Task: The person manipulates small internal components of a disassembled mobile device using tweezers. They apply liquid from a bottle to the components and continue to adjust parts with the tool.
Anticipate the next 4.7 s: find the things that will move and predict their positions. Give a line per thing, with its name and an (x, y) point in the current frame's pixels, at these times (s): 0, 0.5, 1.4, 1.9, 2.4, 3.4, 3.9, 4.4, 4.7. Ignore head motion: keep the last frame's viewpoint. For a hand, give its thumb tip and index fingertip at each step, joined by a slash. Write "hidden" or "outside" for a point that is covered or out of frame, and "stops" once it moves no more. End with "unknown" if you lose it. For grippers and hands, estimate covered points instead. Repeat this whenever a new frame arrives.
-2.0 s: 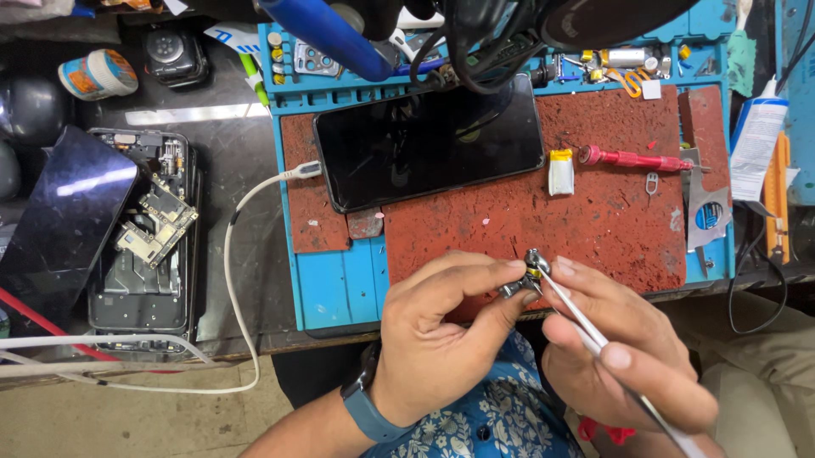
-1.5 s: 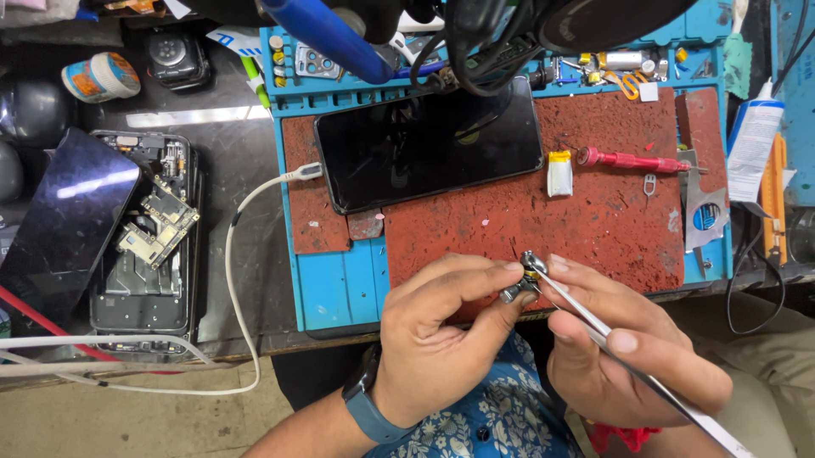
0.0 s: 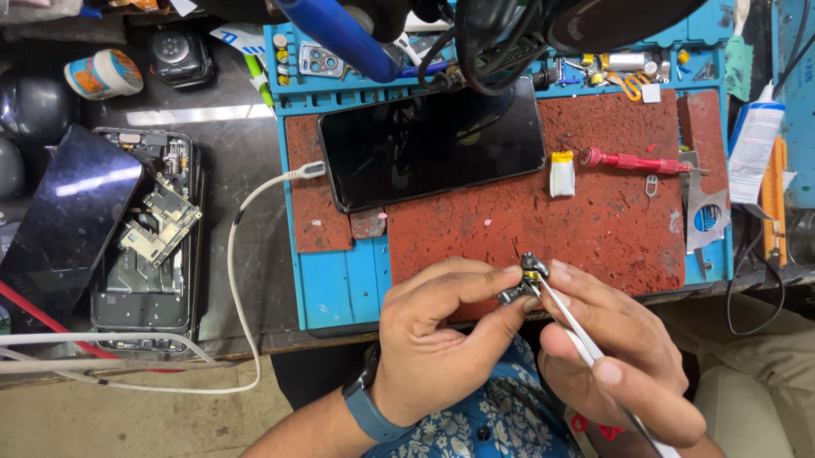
small opened black earbud: (527, 277) (528, 276) (535, 276) (555, 276) (558, 278) (540, 271) (538, 276) stops
long metal tweezers: (606, 374) (637, 365) (694, 351) (656, 297) (649, 288) (624, 290) (624, 294) (627, 306) (645, 316)
left hand: (518, 306)/(517, 274) (525, 302)/(519, 269) (518, 295)/(528, 273) (525, 295)/(545, 269) (531, 295)/(550, 274) (536, 298)/(555, 238) (535, 305)/(542, 245) stops
right hand: (538, 330)/(624, 345) (570, 326)/(652, 328) (623, 321)/(671, 308) (599, 281)/(581, 259) (566, 291)/(557, 258) (559, 279)/(543, 260) (562, 280)/(542, 264) (550, 299)/(548, 261) (549, 302)/(552, 269)

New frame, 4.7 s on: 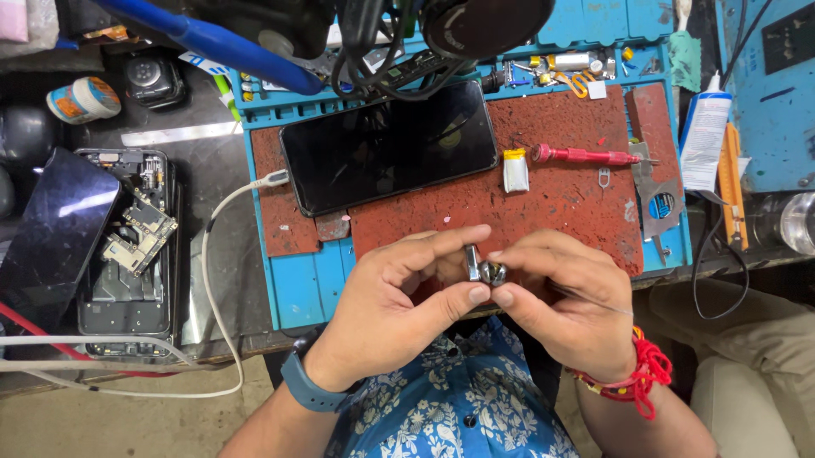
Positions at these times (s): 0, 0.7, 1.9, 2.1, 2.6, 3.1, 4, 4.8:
small opened black earbud: (485, 270) (488, 290) (494, 264) (494, 264) (488, 271) (485, 278) (482, 279) (475, 277)
long metal tweezers: (583, 296) (585, 370) (625, 344) (612, 356) (579, 362) (570, 365) (588, 361) (565, 370)
left hand: (480, 295)/(486, 236) (479, 315)/(495, 248) (484, 283)/(486, 254) (488, 285)/(486, 262) (483, 293)/(472, 274) (484, 297)/(465, 285) (483, 299)/(460, 288) (475, 292)/(451, 284)
right hand: (500, 290)/(499, 259) (502, 311)/(512, 273) (536, 308)/(612, 280) (530, 309)/(605, 291) (512, 313)/(539, 306) (515, 326)/(544, 314) (518, 321)/(544, 306) (504, 327)/(534, 315)

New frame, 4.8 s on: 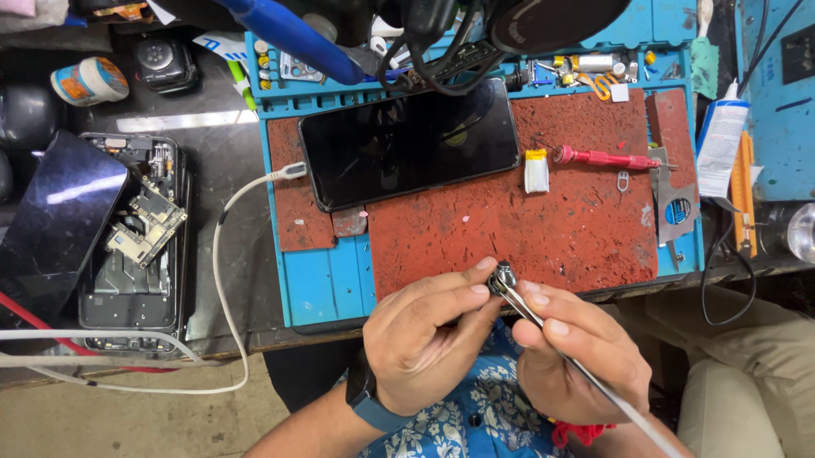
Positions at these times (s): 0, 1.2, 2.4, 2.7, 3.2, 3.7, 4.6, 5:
long metal tweezers: (591, 377) (593, 341) (608, 326) (606, 338) (622, 325) (615, 350) (626, 331) (624, 358)
right hand: (525, 331)/(560, 319) (532, 311)/(568, 297) (544, 309)/(567, 295) (535, 314)/(563, 293) (543, 307)/(572, 291) (535, 323)/(566, 297) (558, 308)/(576, 298) (546, 316)/(580, 298)

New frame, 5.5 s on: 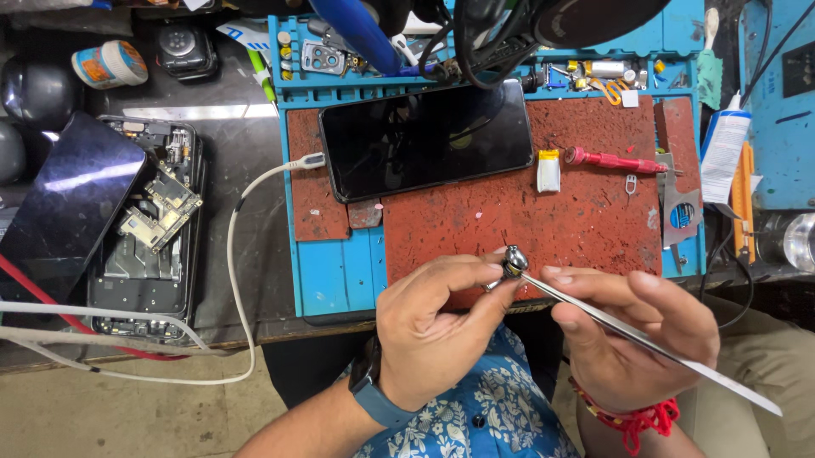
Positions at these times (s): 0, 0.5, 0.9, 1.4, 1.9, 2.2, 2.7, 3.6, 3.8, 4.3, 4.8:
long metal tweezers: (649, 342) (652, 329) (647, 337) (629, 347) (660, 350) (644, 345) (609, 364) (665, 348) (665, 344) (638, 371) (615, 376)
left hand: (513, 284)/(498, 268) (511, 277)/(496, 254) (515, 279)/(509, 247) (518, 276)/(509, 248) (521, 282)/(511, 249) (520, 285)/(517, 252) (521, 282)/(513, 249) (520, 287)/(515, 259) stops
right hand: (569, 308)/(646, 274) (574, 297)/(681, 257) (564, 294)/(670, 273) (549, 290)/(569, 269) (573, 303)/(621, 283) (559, 299)/(594, 275) (540, 298)/(570, 296) (565, 303)/(611, 274) (570, 302)/(616, 274) (546, 309)/(585, 304) (536, 318)/(591, 316)

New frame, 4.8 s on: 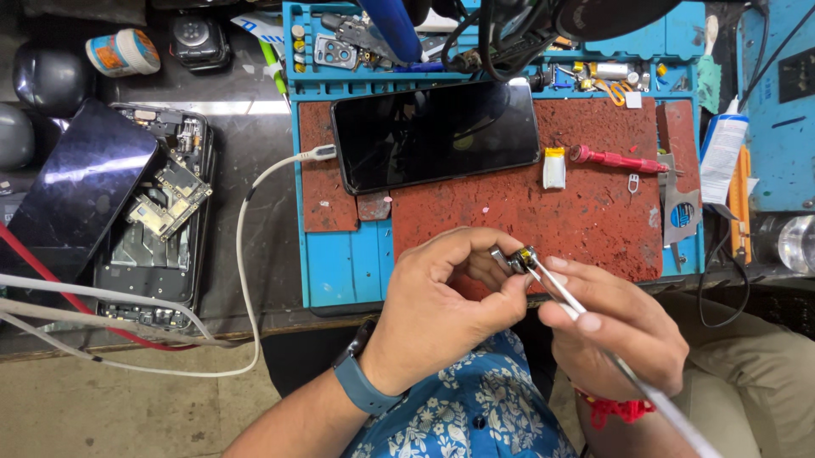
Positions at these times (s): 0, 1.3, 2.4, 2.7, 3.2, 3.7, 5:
small opened black earbud: (518, 261) (535, 272) (538, 280) (541, 271) (538, 274) (538, 277) (547, 279)
long metal tweezers: (620, 365) (576, 291) (582, 295) (595, 279) (596, 277) (605, 293) (630, 317)
left hand: (524, 286)/(519, 252) (528, 294)/(537, 258) (531, 314)/(537, 276) (529, 306)/(539, 236) (525, 297)/(547, 263) (532, 299)/(547, 261) (526, 311)/(544, 261)
right hand: (542, 309)/(597, 308) (557, 295)/(558, 263) (562, 304)/(560, 277) (558, 284)/(562, 279) (559, 288)/(557, 269) (553, 289)/(561, 273) (543, 298)/(579, 277)

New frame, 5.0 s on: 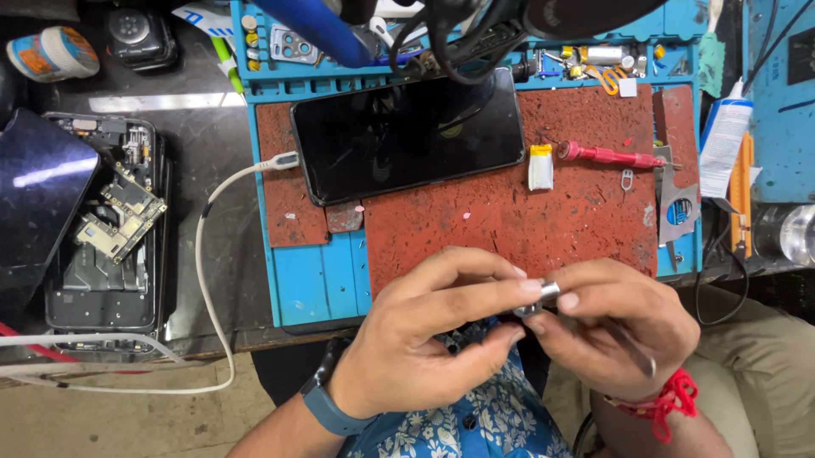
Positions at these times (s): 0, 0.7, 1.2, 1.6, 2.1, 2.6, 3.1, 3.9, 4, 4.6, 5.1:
small opened black earbud: (535, 302) (515, 307) (514, 311) (521, 313) (522, 315) (526, 313) (520, 323) (515, 322) stops
long metal tweezers: (627, 342) (600, 352) (602, 357) (601, 366) (602, 368) (602, 369) (584, 375) (583, 367) (582, 367) (585, 373) (583, 375)
left hand: (512, 338)/(531, 291) (506, 331)/(515, 323) (503, 333)/(515, 329) (503, 338)/(512, 330) (504, 339)/(508, 329) (515, 342)/(522, 317) (506, 325)/(527, 298) (496, 317)/(510, 297) (495, 318)/(510, 298) (492, 315)/(509, 289) (493, 315)/(505, 288)
right hand: (532, 315)/(571, 296) (527, 325)/(546, 298) (527, 315)/(542, 296) (530, 312)/(550, 299) (527, 314)/(548, 301) (531, 311)/(549, 296) (521, 319)/(541, 305) (523, 315)/(540, 296) (522, 314)/(538, 294) (524, 318)/(544, 300) (522, 312)/(544, 299)

